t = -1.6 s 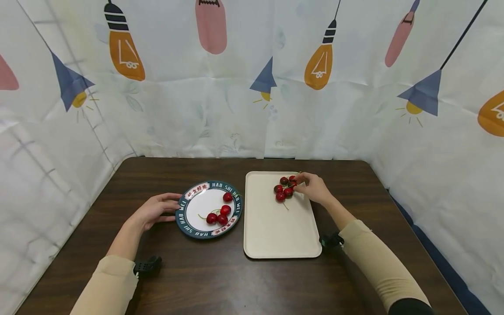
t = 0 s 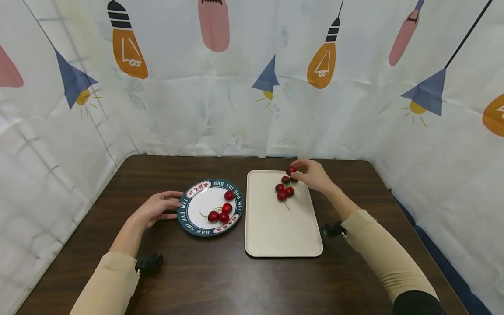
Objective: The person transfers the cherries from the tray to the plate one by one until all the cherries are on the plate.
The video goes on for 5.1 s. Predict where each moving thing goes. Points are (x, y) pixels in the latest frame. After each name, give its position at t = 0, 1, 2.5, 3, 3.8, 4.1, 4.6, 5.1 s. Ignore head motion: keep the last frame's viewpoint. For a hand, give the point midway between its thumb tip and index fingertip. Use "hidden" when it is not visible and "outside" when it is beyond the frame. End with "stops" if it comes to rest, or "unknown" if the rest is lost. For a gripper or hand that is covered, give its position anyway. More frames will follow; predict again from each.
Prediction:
red cherry: (291, 171) (253, 181) (221, 202) stops
right hand: (284, 171) (245, 182) (243, 186) (271, 180) (288, 175) (287, 177) (287, 181) (286, 177)

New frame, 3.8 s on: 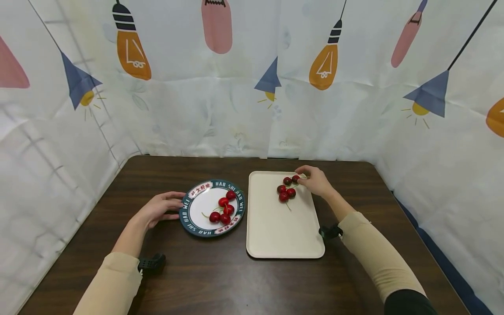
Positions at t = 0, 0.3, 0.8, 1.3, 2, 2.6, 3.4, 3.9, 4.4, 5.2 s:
red cherry: (295, 179) (296, 179) (297, 181) (295, 177) (273, 177) (251, 188) (229, 200) (204, 214) stops
right hand: (290, 176) (289, 178) (289, 182) (287, 178) (265, 179) (241, 191) (217, 203) (211, 203) (232, 195) (274, 186)

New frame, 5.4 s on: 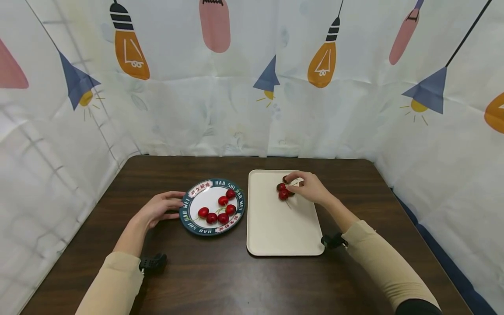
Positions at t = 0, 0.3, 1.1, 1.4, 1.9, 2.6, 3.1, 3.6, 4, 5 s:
red cherry: (291, 192) (291, 192) (290, 190) (290, 190) (291, 188) (294, 180) (288, 173) (270, 175) (257, 178) (230, 195)
right hand: (280, 185) (285, 186) (284, 190) (283, 192) (284, 190) (287, 179) (281, 175) (263, 176) (249, 179) (220, 198)

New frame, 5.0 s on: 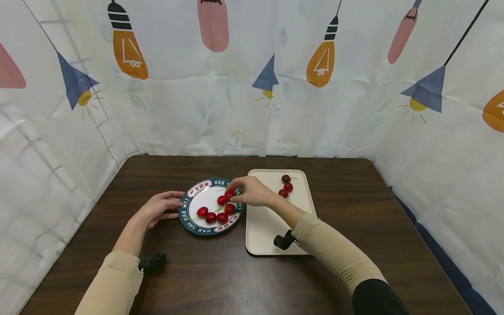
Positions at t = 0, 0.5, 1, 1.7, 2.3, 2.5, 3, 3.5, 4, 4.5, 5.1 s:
red cherry: (229, 194) (220, 205) (218, 209) stops
red cherry: (283, 193) (283, 193) (283, 193) (283, 193) (283, 193) (283, 193) (283, 193) (282, 194) (281, 196) (280, 195) (271, 190)
right hand: (219, 198) (214, 198) (230, 192) (259, 185) (271, 186) (274, 187) (276, 193) (276, 196) (274, 198) (273, 197) (263, 192)

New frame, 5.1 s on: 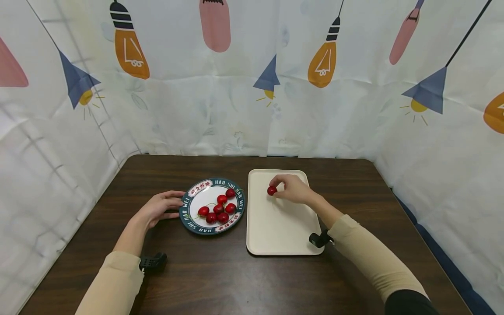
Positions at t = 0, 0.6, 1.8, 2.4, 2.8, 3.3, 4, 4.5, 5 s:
red cherry: (272, 190) (257, 189) (227, 196) (215, 199) (211, 201) stops
right hand: (264, 192) (249, 191) (217, 199) (205, 201) (211, 197) (238, 192) (270, 186) (281, 183) (283, 185)

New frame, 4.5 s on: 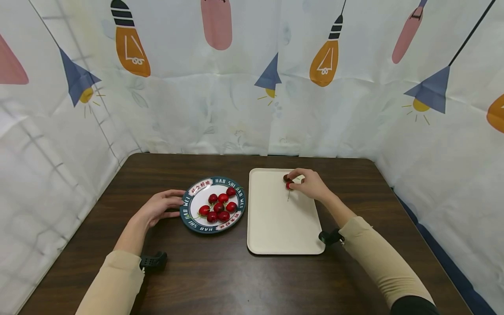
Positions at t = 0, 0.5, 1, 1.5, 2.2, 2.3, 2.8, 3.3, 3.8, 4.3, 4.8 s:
red cherry: (289, 186) (290, 186) (290, 187) (288, 182) (271, 176) (267, 176) (245, 180) (225, 186) (210, 195) (202, 198) (198, 204)
right hand: (282, 182) (284, 184) (283, 186) (281, 182) (262, 177) (258, 177) (236, 180) (215, 187) (199, 196) (192, 200) (201, 196)

